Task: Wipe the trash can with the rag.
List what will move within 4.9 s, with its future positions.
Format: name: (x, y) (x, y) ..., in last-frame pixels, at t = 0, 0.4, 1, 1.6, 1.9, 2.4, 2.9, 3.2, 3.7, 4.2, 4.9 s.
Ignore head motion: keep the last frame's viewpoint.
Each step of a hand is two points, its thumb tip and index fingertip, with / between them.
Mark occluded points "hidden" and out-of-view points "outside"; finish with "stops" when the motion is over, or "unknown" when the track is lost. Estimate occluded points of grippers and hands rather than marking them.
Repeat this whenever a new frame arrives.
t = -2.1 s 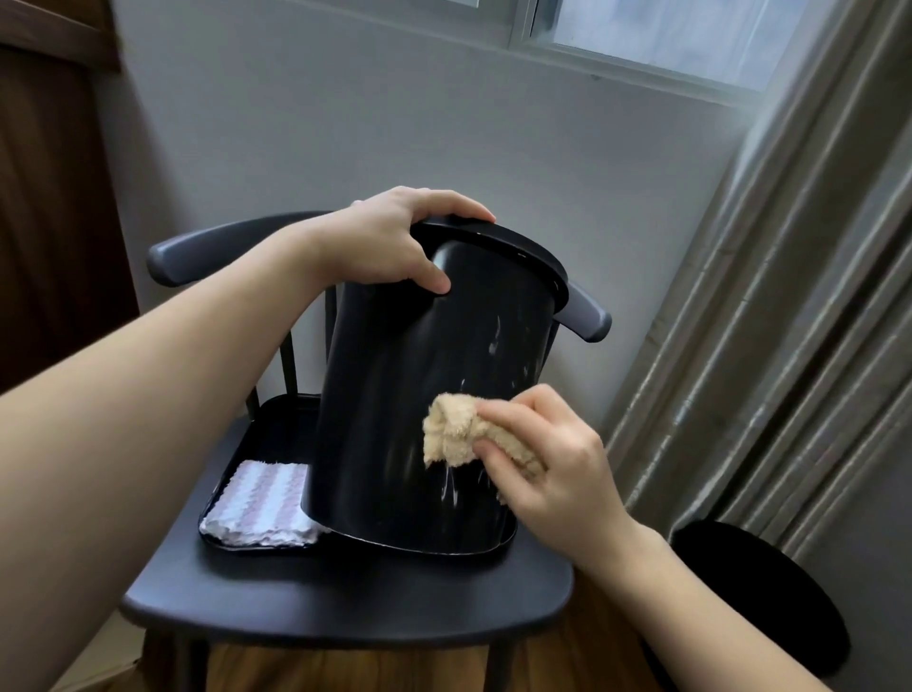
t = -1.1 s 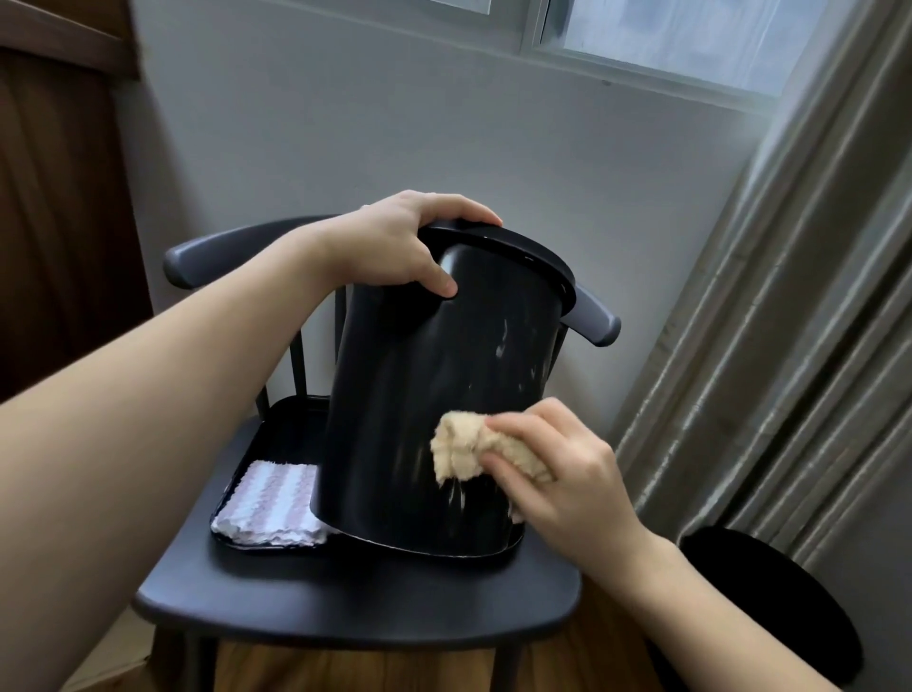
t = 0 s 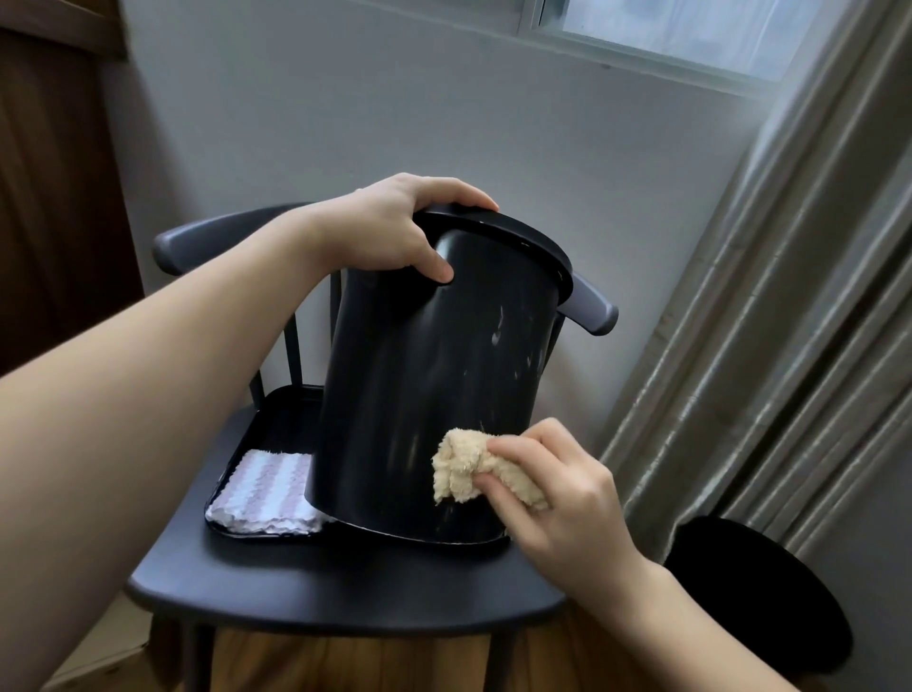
beige rag: (475, 467) (493, 367) (477, 401) (457, 521) (473, 466) (475, 510) (471, 523) (489, 376) (492, 355) (521, 271) (471, 394)
left hand: (444, 278)/(496, 213) (444, 281)/(493, 212) (450, 284)/(499, 216) (437, 275)/(488, 211) (435, 274)/(483, 210) (461, 273)/(508, 208) (470, 286)/(518, 210) (468, 286)/(523, 210) (457, 282)/(516, 209) (447, 279)/(509, 209) (445, 280)/(503, 213)
right hand: (481, 469)/(490, 444) (506, 370)/(511, 337) (486, 398)/(486, 377) (462, 509)/(458, 486) (478, 462)/(479, 438) (479, 501)/(478, 472) (477, 514)/(475, 485) (496, 371)/(498, 351) (500, 351)/(500, 331) (529, 263)/(529, 252) (477, 386)/(479, 367)

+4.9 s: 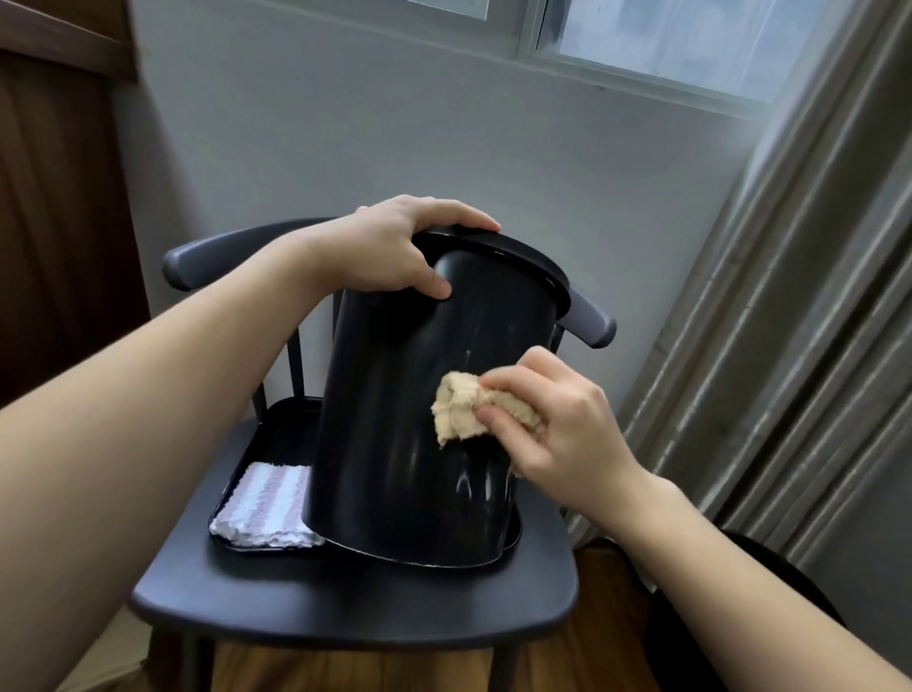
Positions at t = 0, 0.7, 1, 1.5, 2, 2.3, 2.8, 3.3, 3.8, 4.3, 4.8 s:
beige rag: (475, 408) (496, 348) (473, 481) (470, 529) (465, 547) (479, 478) (482, 528) (484, 538) (511, 340) (515, 281) (510, 353)
left hand: (449, 297)/(505, 231) (455, 300)/(510, 236) (449, 297)/(501, 233) (437, 290)/(492, 229) (436, 289)/(488, 229) (436, 289)/(488, 230) (473, 287)/(508, 219) (471, 299)/(516, 232) (474, 300)/(526, 232) (472, 301)/(530, 232) (467, 298)/(524, 234)
right hand: (481, 400)/(482, 381) (502, 344)/(506, 327) (480, 473)/(484, 451) (478, 518)/(479, 490) (473, 535)/(470, 511) (486, 476)/(487, 452) (487, 519)/(487, 492) (490, 532)/(491, 503) (519, 342)/(523, 325) (522, 274)/(526, 261) (519, 352)/(522, 337)

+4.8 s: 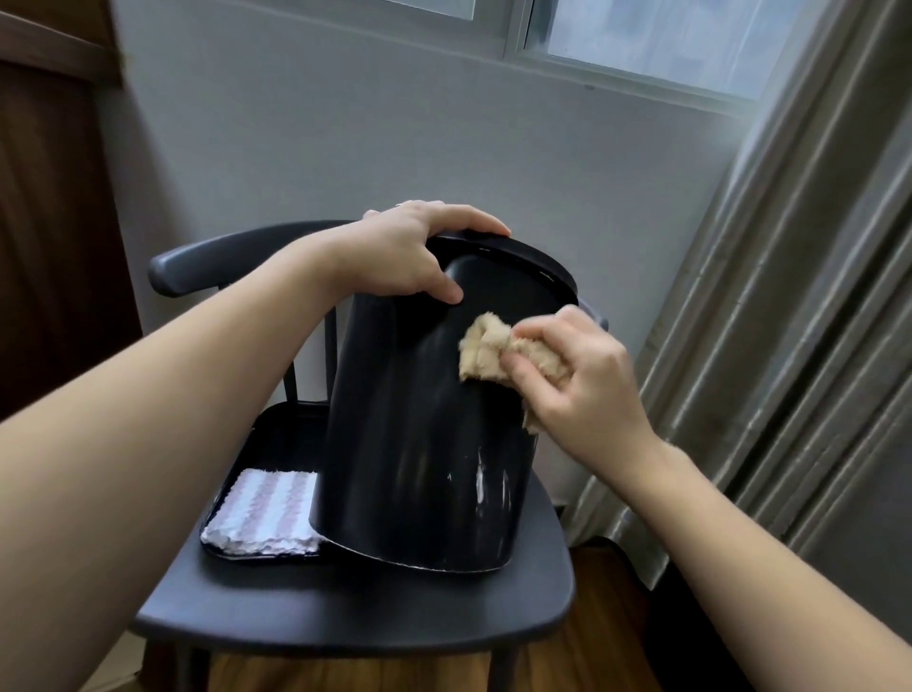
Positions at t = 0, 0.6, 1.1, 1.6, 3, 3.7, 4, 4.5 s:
beige rag: (500, 354) (458, 488) (459, 527) (475, 541) (477, 445) (521, 293) (494, 378) (465, 514)
right hand: (509, 352)/(512, 337) (465, 477)/(473, 460) (468, 512)/(469, 495) (482, 532)/(486, 508) (484, 437)/(493, 421) (531, 287)/(535, 273) (501, 375)/(502, 361) (475, 506)/(474, 487)

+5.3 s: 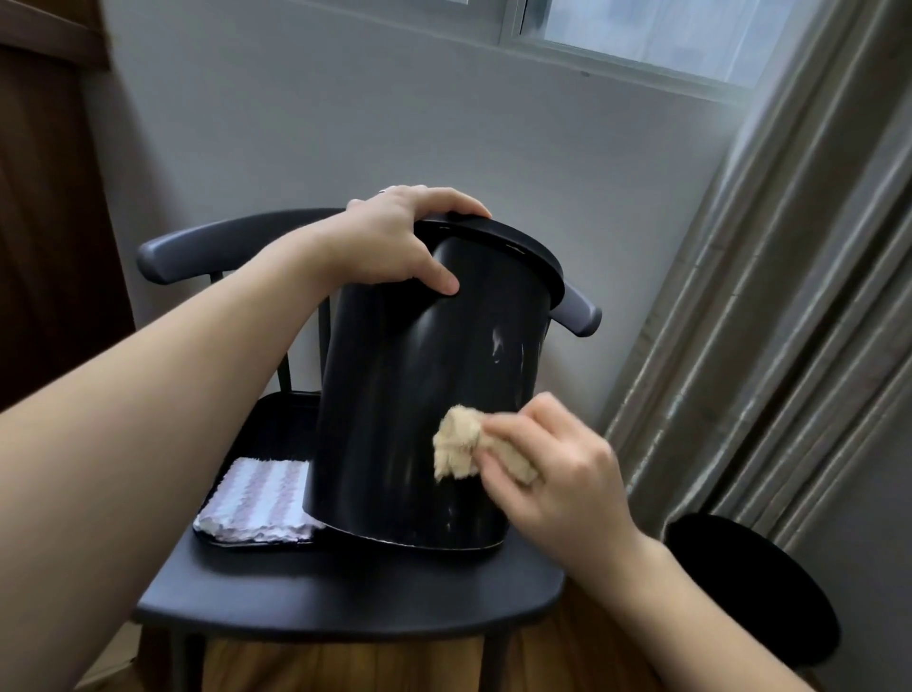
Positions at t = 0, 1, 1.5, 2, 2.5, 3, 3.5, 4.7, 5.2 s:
beige rag: (473, 445) (462, 530) (482, 517) (476, 524) (475, 387) (495, 270) (497, 327) (486, 322) (480, 341)
left hand: (458, 290)/(497, 217) (454, 290)/(491, 220) (437, 275)/(460, 205) (458, 292)/(490, 210) (462, 299)/(500, 215) (456, 299)/(509, 224) stops
right hand: (484, 443)/(485, 425) (470, 523)/(468, 503) (486, 511)/(488, 482) (478, 518)/(481, 489) (483, 386)/(489, 370) (501, 262)/(505, 251) (505, 319)/(505, 308) (498, 316)/(503, 301) (491, 336)/(494, 320)

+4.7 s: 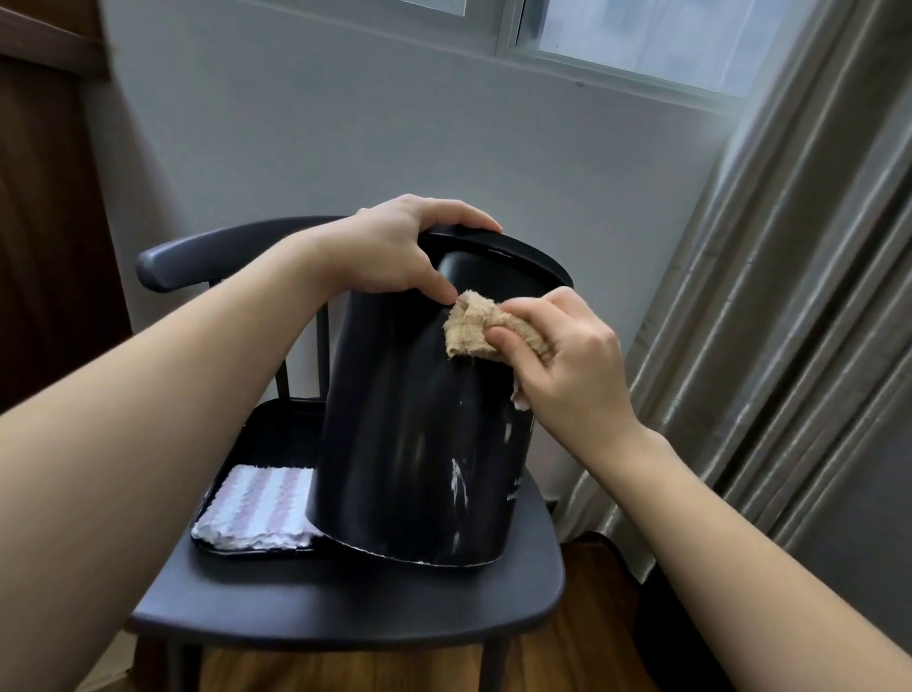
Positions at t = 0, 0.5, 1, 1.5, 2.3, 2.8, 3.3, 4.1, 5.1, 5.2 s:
beige rag: (484, 330) (479, 349) (474, 395) (470, 433) (445, 529) (463, 504) (471, 488) (468, 532) (471, 441) (482, 395)
left hand: (456, 305)/(504, 235) (452, 302)/(502, 235) (455, 304)/(506, 236) (448, 298)/(500, 234) (445, 295)/(494, 230) (445, 295)/(495, 231) (444, 296)/(492, 232) (470, 291)/(494, 217) (476, 299)/(476, 224) (481, 302)/(479, 225)
right hand: (496, 324)/(501, 309) (489, 343)/(492, 327) (484, 390)/(489, 375) (482, 425)/(486, 409) (449, 507)/(454, 490) (472, 487)/(476, 471) (481, 472)/(484, 458) (484, 529)/(485, 494) (484, 441)/(494, 408) (496, 398)/(510, 366)

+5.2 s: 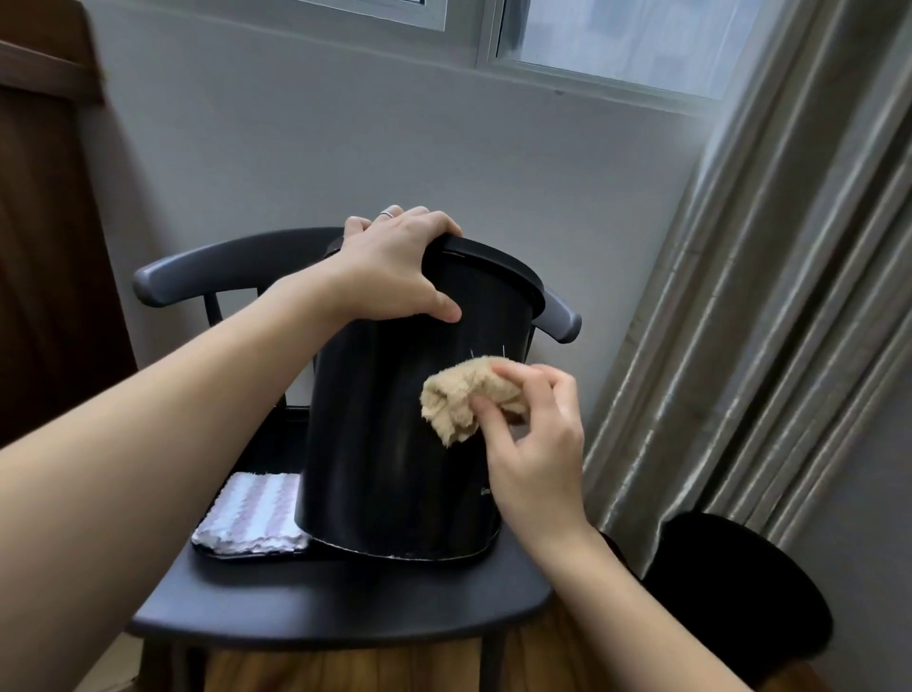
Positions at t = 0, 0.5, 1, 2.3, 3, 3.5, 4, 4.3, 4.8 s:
beige rag: (466, 395) (471, 379) (478, 351) (479, 369) (476, 415) (472, 394) (481, 362) (460, 430) (446, 463)
left hand: (463, 307)/(459, 233) (461, 308)/(455, 236) (457, 301)/(458, 237) (441, 283)/(455, 237) (439, 283)/(456, 233) (436, 283)/(452, 235) (455, 284)/(468, 233) (450, 282)/(464, 235) (438, 280)/(450, 231)
right hand: (479, 399)/(491, 367) (452, 384)/(484, 348) (456, 357)/(483, 330) (468, 378)/(489, 356) (462, 429)/(487, 391) (493, 368)/(488, 370) (487, 331)/(501, 335) (461, 412)/(482, 399) (448, 442)/(467, 435)

